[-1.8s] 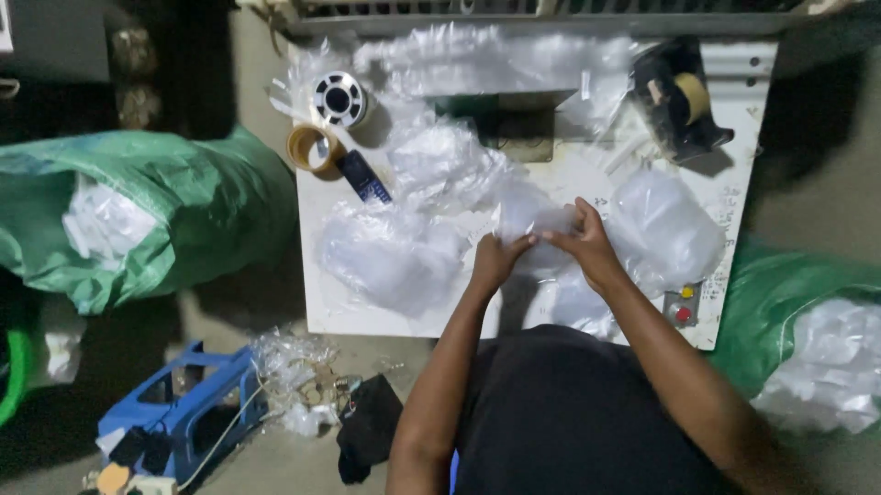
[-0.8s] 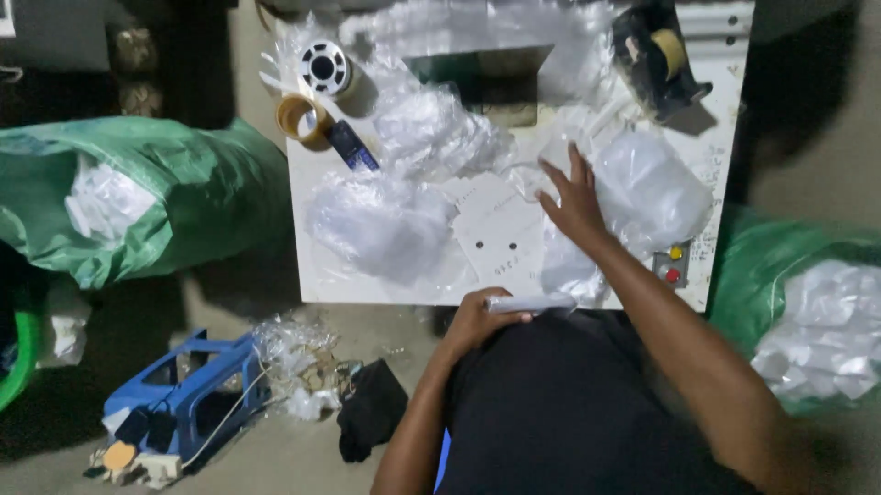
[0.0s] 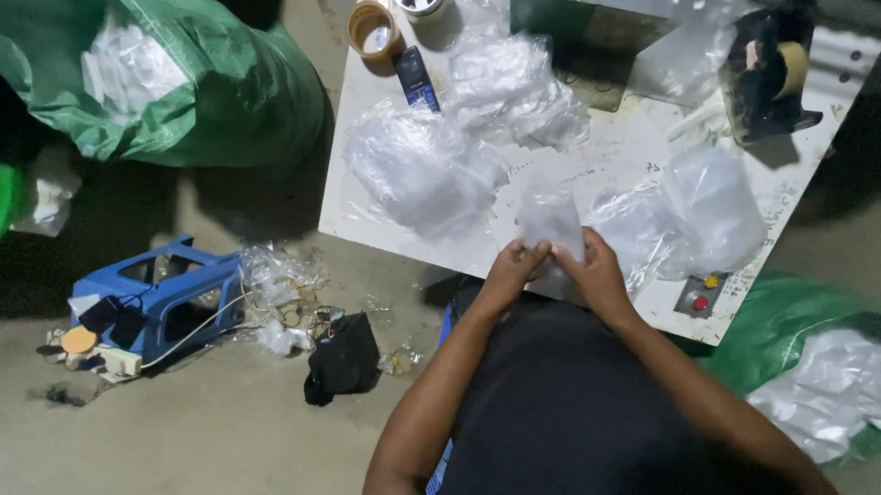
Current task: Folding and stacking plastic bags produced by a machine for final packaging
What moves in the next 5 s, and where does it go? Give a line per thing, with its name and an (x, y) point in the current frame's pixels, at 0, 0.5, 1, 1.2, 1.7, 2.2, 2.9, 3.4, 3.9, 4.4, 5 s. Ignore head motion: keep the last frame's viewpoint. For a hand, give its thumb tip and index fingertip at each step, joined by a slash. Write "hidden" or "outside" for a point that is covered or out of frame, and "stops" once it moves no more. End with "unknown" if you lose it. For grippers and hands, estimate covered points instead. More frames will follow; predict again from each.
stack of clear plastic bags: (552, 227) (585, 233) (600, 249) (614, 254) (612, 263) (613, 262) (598, 273) (576, 256) (546, 138) stops
stack of clear plastic bags: (633, 234) (633, 234) (633, 234) (633, 234) (633, 234) (633, 234) (633, 234) (633, 234) (633, 234) (666, 255) (667, 325)
single clear plastic bag: hidden hidden hidden hidden (443, 229) (479, 239) (618, 271) (600, 259) hidden hidden hidden
left hand: (549, 244)/(518, 234) (427, 251)/(419, 255) (417, 208)/(413, 208) (428, 210)/(410, 201) (451, 231)/(450, 237) (482, 214)/(475, 222) (613, 234)/(612, 246) (637, 267)/(634, 266) (591, 236)/(577, 228) (639, 264)/(613, 244) (630, 292)/(601, 321)
right hand: (554, 247)/(559, 233) (562, 243)/(569, 228) (581, 250)/(588, 237) (598, 251)/(608, 239) (599, 257)/(609, 247) (613, 261)/(621, 253) (626, 284)/(615, 263) (624, 278)/(612, 287) (671, 226)/(676, 229) (649, 261)/(659, 249) (664, 299)/(643, 292)

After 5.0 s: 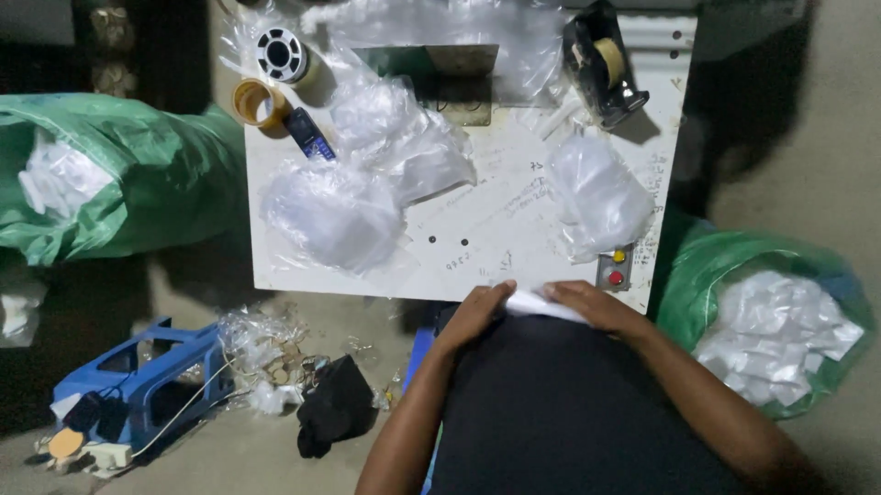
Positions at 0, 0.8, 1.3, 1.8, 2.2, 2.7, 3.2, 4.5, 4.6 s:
stack of clear plastic bags: (540, 302) (478, 239) (520, 234) (518, 240) (505, 248) (558, 269) (525, 258) (512, 233) (510, 233)
single clear plastic bag: hidden hidden hidden (407, 262) (482, 268) (554, 261) (524, 258) (510, 231) (509, 231)
left hand: (514, 280)/(499, 312) (471, 223)/(476, 233) (408, 268)/(391, 269) (402, 262)/(401, 265) (494, 262)/(488, 254) (551, 236)/(545, 249) (542, 260)/(538, 259) (499, 249)/(502, 221) (501, 248)/(501, 219)
right hand: (552, 278)/(539, 276) (495, 250)/(486, 237) (501, 249)/(510, 236) (511, 250)/(523, 241) (509, 260)/(513, 245) (554, 278)/(549, 263) (536, 263)/(536, 239) (512, 236)/(524, 229) (512, 241)/(522, 233)

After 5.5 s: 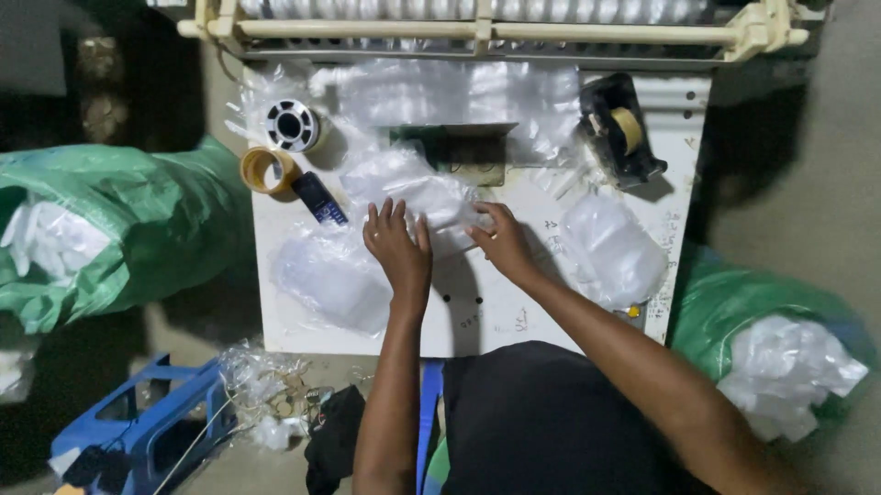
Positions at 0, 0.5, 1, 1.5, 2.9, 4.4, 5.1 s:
stack of clear plastic bags: (613, 249) (613, 249) (593, 266) (588, 265) (559, 316) (599, 275) (599, 275)
stack of clear plastic bags: hidden hidden hidden hidden hidden (537, 127) (619, 242)
stack of clear plastic bags: hidden hidden hidden hidden hidden (394, 118) (520, 280)
left hand: (424, 222)/(404, 202) (491, 241)/(491, 240) (598, 276)/(568, 275) (601, 266)/(553, 266) (552, 335)/(519, 299) (385, 96)/(369, 108) (531, 271)/(505, 245)
right hand: (471, 228)/(476, 208) (634, 243)/(644, 232) (619, 247)/(627, 246) (590, 260)/(612, 260) (564, 330)/(566, 320) (535, 121)/(551, 114) (603, 249)/(634, 241)

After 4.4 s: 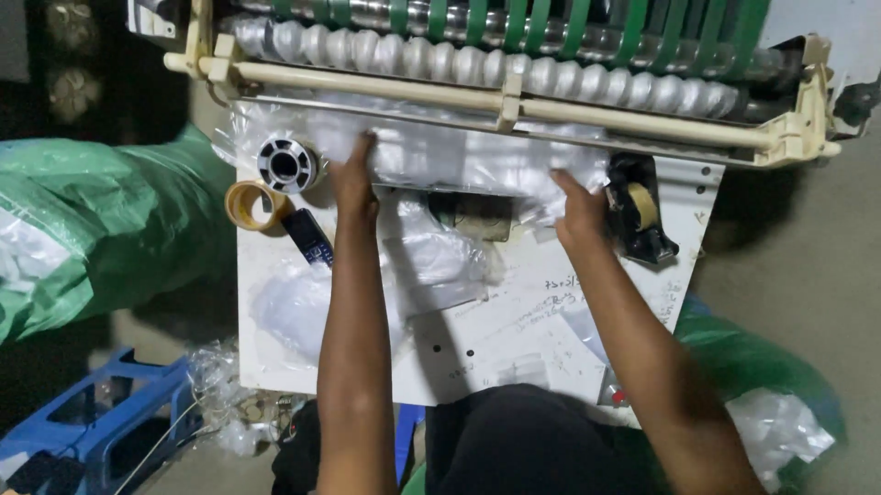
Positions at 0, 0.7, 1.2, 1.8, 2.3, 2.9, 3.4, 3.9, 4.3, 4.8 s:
stack of clear plastic bags: (551, 176) (631, 319) (547, 440) (512, 392) (504, 402) (530, 397) (529, 397) (504, 402) (493, 388) (504, 380)
stack of clear plastic bags: (399, 154) (517, 335) (509, 349) stops
single clear plastic bag: hidden hidden hidden hidden hidden hidden (364, 334) (413, 357) (453, 363) (471, 360)
left hand: (392, 130)/(372, 135) (530, 329)/(504, 293) (531, 479)/outside (497, 412)/(466, 378) (486, 399)/(489, 381) (361, 350)/(361, 352) (373, 359)/(364, 357) (421, 375)/(410, 375) (444, 367)/(449, 366) (464, 380)/(465, 372)
right hand: (550, 171)/(568, 163) (616, 340)/(648, 333) (564, 457)/(569, 417) (524, 412)/(525, 386) (492, 425)/(489, 401) (515, 415)/(525, 394) (513, 415)/(525, 395) (487, 430)/(496, 410) (483, 416)/(489, 396) (491, 422)/(499, 395)

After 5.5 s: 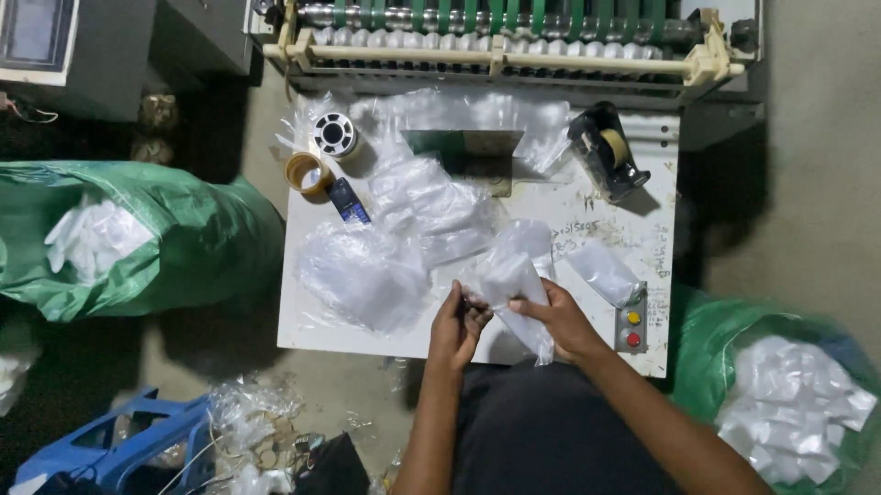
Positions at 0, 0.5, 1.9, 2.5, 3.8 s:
stack of clear plastic bags: (513, 296) (515, 324) (457, 226) stops
stack of clear plastic bags: (527, 245) (527, 245) (525, 281) (537, 337) (504, 303)
single clear plastic bag: (489, 286) (509, 322) (457, 226) stops
left hand: (462, 283)/(473, 292) (506, 291)/(503, 300) (528, 274)/(496, 277) (546, 327)/(525, 347) (517, 302)/(499, 296)
right hand: (509, 302)/(515, 287) (506, 324)/(506, 306) (534, 284)/(547, 276) (564, 332)/(556, 311) (506, 312)/(513, 299)

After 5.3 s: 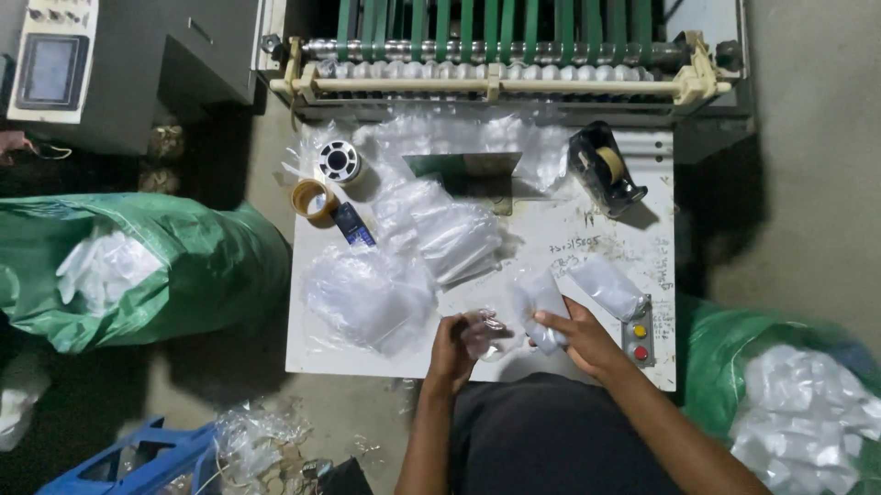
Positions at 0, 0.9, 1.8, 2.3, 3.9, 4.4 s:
stack of clear plastic bags: (540, 305) (534, 299) (523, 298) (515, 309) (531, 260) (531, 260)
single clear plastic bag: (482, 330) (514, 323) (517, 295) (512, 308) (531, 260) (531, 260)
left hand: (470, 309)/(486, 308) (518, 300)/(521, 312) (546, 295)/(540, 301) (574, 305)/(568, 308) (435, 456)/(427, 465) unknown
right hand: (530, 314)/(532, 303) (537, 311)/(537, 297) (542, 299)/(549, 295) (538, 307)/(535, 314) unknown

